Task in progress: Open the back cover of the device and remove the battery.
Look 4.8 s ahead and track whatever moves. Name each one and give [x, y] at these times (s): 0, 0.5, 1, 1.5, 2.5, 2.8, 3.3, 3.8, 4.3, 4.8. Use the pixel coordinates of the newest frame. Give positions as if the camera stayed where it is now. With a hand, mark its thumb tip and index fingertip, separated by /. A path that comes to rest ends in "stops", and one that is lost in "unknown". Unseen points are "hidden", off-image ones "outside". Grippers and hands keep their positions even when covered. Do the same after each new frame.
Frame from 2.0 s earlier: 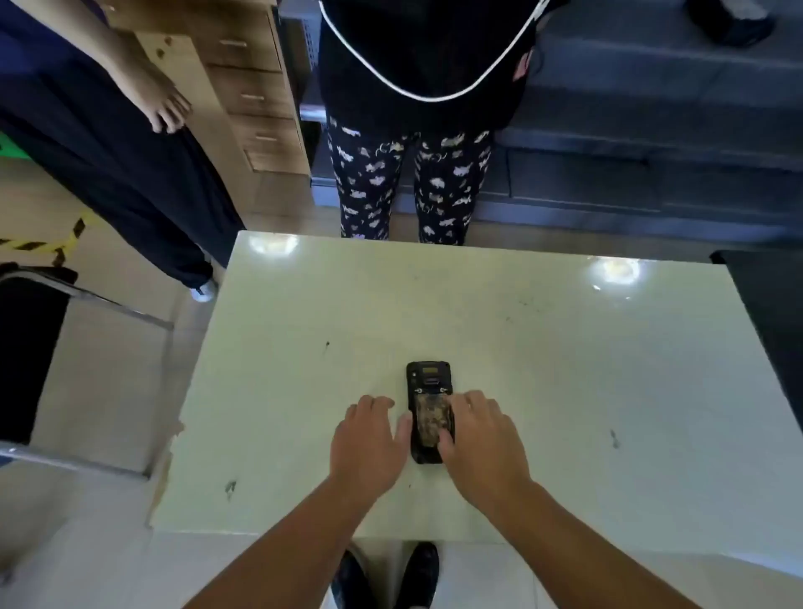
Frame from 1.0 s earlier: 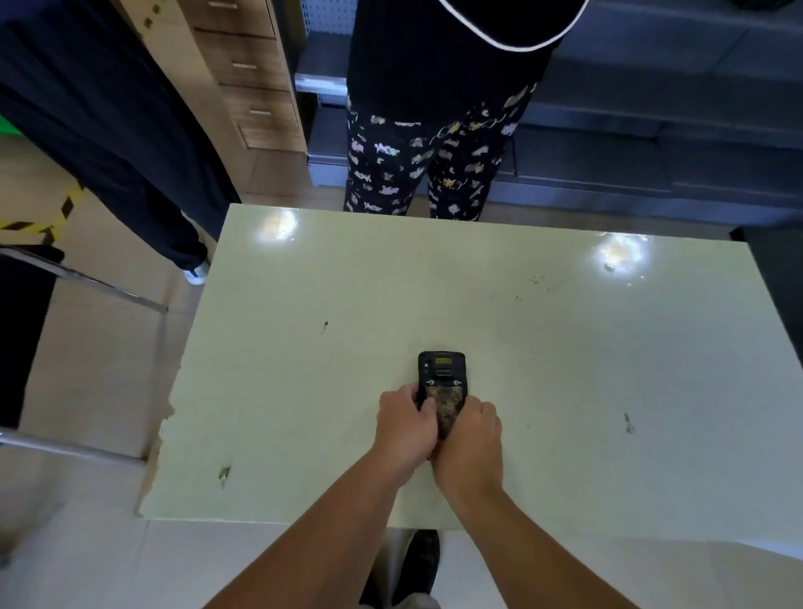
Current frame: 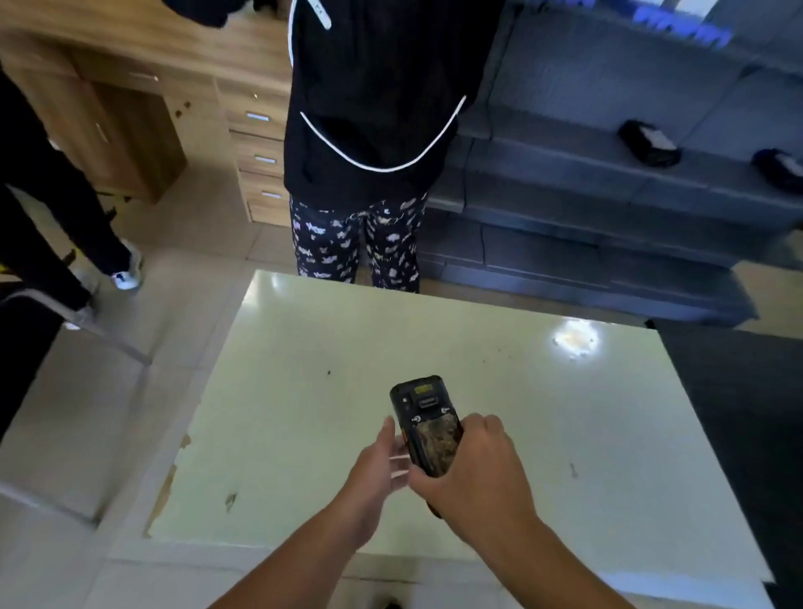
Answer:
black handheld scanner device: [433, 439] [490, 479] [506, 486] [501, 509] [465, 476] [462, 465] [439, 447] [428, 453] [424, 454] [440, 449]
worn brownish back cover: [438, 445] [493, 487] [507, 493] [503, 515] [468, 490] [465, 479] [443, 443] hidden hidden hidden
left hand: [391, 421]/[425, 444] [444, 401]/[525, 436] [481, 401]/[559, 456] [489, 420]/[562, 483] [424, 407]/[499, 430] [419, 402]/[486, 420] [406, 386]/[474, 408] [401, 389]/[467, 408] [406, 391]/[465, 409] [425, 388]/[484, 399]
right hand: [409, 465]/[451, 432] [497, 475]/[514, 472] [546, 435]/[525, 390] [541, 443]/[533, 421] [442, 419]/[449, 397] [442, 408]/[449, 380] [443, 433]/[453, 409] [457, 427]/[452, 415] [436, 413]/[438, 407] [461, 399]/[455, 401]

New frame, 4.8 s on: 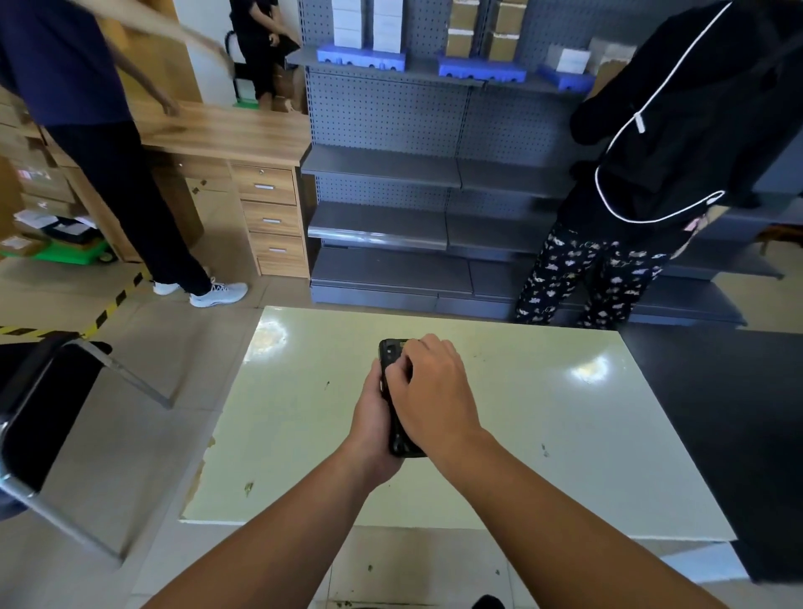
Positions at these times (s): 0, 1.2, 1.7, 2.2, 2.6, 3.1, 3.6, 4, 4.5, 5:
black handheld scanner device: [395, 398] [403, 405] [401, 409] [393, 410] [389, 404] [381, 391] [386, 398] [386, 398] [393, 406] [392, 367]
worn brownish back cover: hidden [408, 412] [406, 413] [399, 419] [396, 412] [388, 402] [394, 411] [395, 398] [400, 396] [403, 358]
left hand: [384, 359]/[425, 362] [387, 362]/[430, 375] [381, 368]/[424, 382] [375, 372]/[422, 380] [361, 365]/[409, 374] [357, 350]/[401, 362] [363, 356]/[405, 365] [359, 361]/[406, 368] [369, 367]/[414, 378] [369, 341]/[411, 343]
right hand: [401, 355]/[401, 361] [423, 372]/[416, 373] [422, 383]/[410, 380] [406, 384]/[401, 384] [400, 377]/[399, 372] [389, 375]/[373, 385] [397, 383]/[380, 388] [383, 370]/[399, 362] [375, 402]/[401, 370] [383, 350]/[400, 331]

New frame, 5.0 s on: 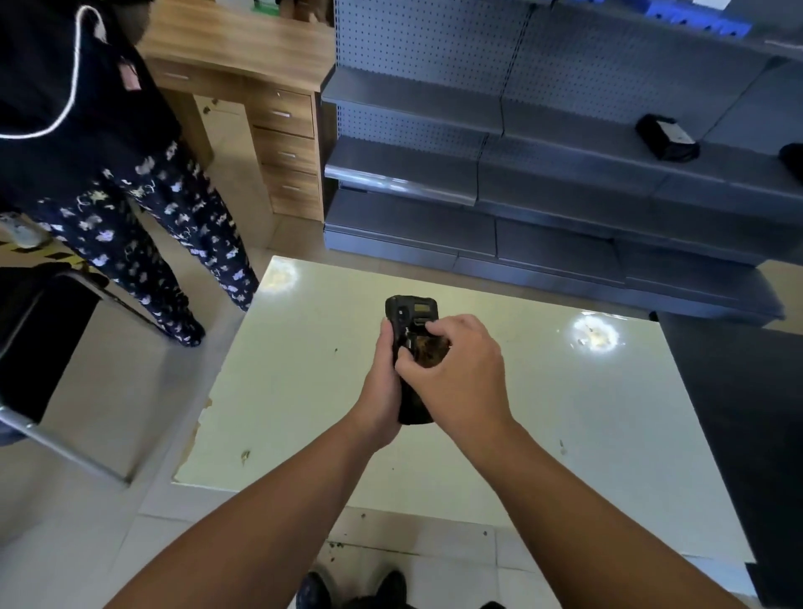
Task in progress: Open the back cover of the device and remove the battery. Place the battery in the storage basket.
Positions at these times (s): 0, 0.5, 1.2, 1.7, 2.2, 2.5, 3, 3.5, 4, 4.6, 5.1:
black handheld scanner device: [412, 359] [392, 360] [393, 390] [389, 403] [401, 411] [404, 405] [395, 392] [393, 391] [400, 401] [397, 426] [399, 425]
worn brownish back cover: [427, 352] [427, 365] [437, 393] [438, 408] [439, 422] stops
black labeled battery: hidden hidden [395, 401] [390, 414] [401, 417] [403, 411] [395, 399] [395, 398] [407, 407] [467, 437] [489, 452]
left hand: [387, 325]/[437, 333] [368, 331]/[417, 338] [365, 353]/[421, 371] [361, 369]/[415, 387] [371, 368]/[420, 388] [369, 361]/[422, 382] [356, 353]/[414, 371] [361, 362]/[418, 377] [377, 373]/[420, 384] [399, 417]/[388, 417] [420, 432]/[371, 405]
right hand: [405, 345]/[427, 321] [400, 374]/[421, 328] [432, 405]/[445, 371] [426, 425]/[431, 397] [410, 444]/[412, 390] [409, 447]/[402, 388] [410, 424]/[401, 385] [411, 422]/[397, 406] [401, 419]/[410, 393] [460, 445]/[469, 412] [483, 460]/[494, 429]

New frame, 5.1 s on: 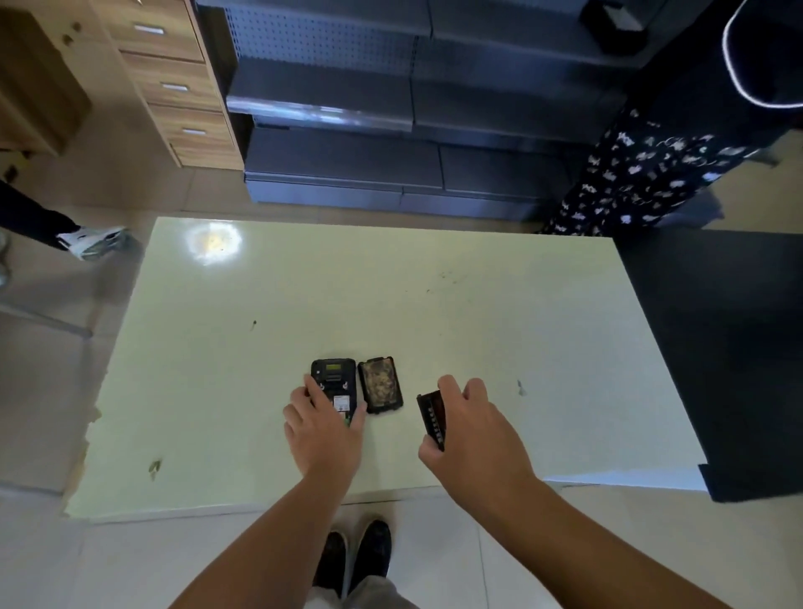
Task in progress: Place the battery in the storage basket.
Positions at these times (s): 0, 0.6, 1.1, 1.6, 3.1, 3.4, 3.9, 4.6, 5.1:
black labeled battery: [434, 419] [499, 451] [751, 443] outside outside outside outside outside outside
left hand: [363, 401]/[303, 379] [356, 402]/[310, 384] [623, 461]/[647, 455] outside outside outside outside outside outside
right hand: [427, 430]/[438, 392] [491, 459]/[511, 424] [735, 449]/[765, 429] outside outside outside outside outside outside

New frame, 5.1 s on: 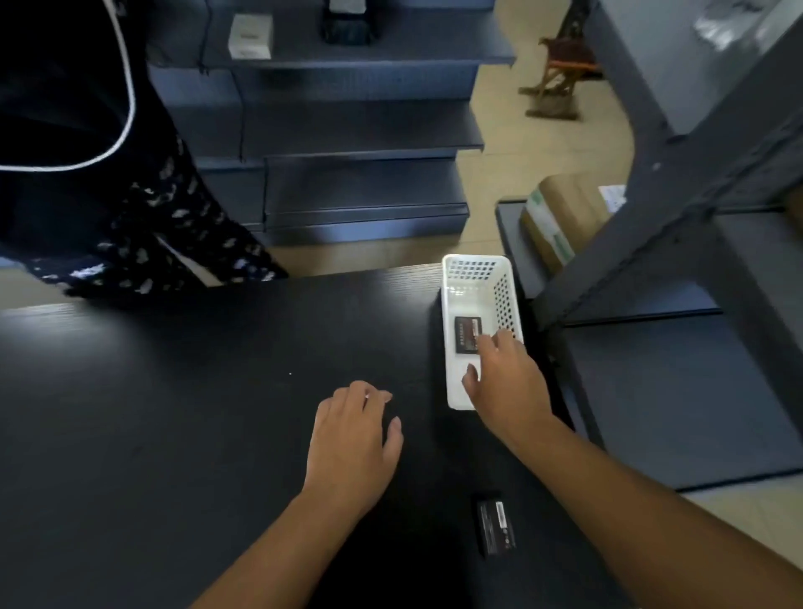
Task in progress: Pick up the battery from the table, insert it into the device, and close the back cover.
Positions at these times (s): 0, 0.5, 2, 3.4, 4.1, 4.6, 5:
black labeled battery: [494, 526] [494, 526] outside outside outside outside outside
left hand: [396, 418]/[388, 395] [421, 497]/[413, 474] outside outside outside outside outside
right hand: [472, 368]/[482, 347] [481, 521]/[501, 478] outside outside outside outside outside

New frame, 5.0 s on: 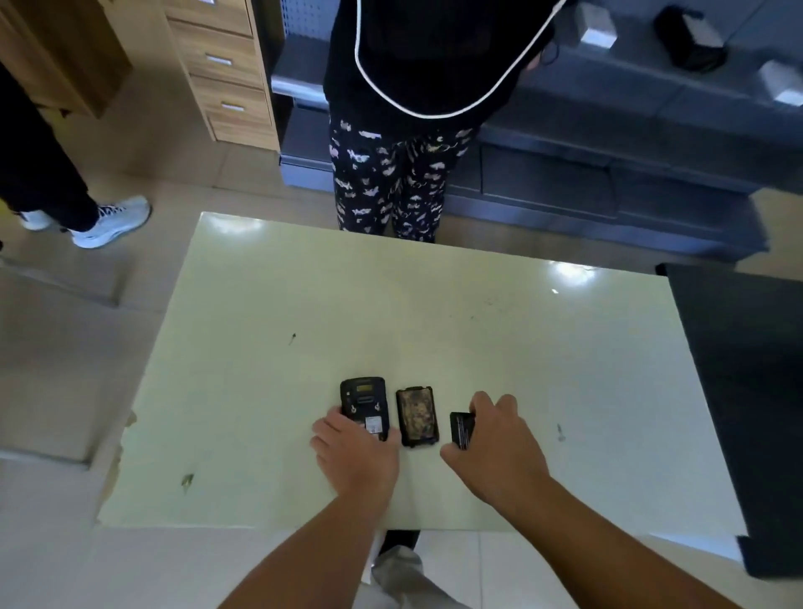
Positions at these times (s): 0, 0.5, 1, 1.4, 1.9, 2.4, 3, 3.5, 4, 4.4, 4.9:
black handheld scanner device: [366, 418] [363, 426] [431, 395] [434, 392] [424, 395] [423, 401] [392, 396] [350, 420] [352, 421] [385, 413] [420, 409]
worn brownish back cover: [418, 416] [418, 416] [418, 416] [418, 416] [418, 416] [418, 416] [418, 416] [415, 414] [417, 416] [431, 375] [432, 424]
black labeled battery: [463, 432] [468, 424] [464, 394] [448, 415] [437, 422] [427, 419] [394, 407] [350, 430] [353, 430] [385, 422] hidden
left hand: [397, 430]/[341, 418] [394, 424]/[359, 412] [395, 336]/[467, 358] [398, 332]/[472, 363] [385, 332]/[452, 364] [380, 339]/[449, 371] [356, 336]/[420, 370] [320, 367]/[377, 396] [321, 369]/[377, 397] [355, 352]/[413, 388] [391, 343]/[453, 376]
right hand: [444, 439]/[471, 410] [447, 430]/[474, 402] [448, 408]/[469, 361] [437, 420]/[447, 384] [424, 446]/[424, 378] [430, 466]/[429, 410] [447, 360]/[444, 332] [402, 439]/[416, 385] [406, 434]/[420, 395] [443, 351]/[437, 333] [443, 397]/[434, 377]

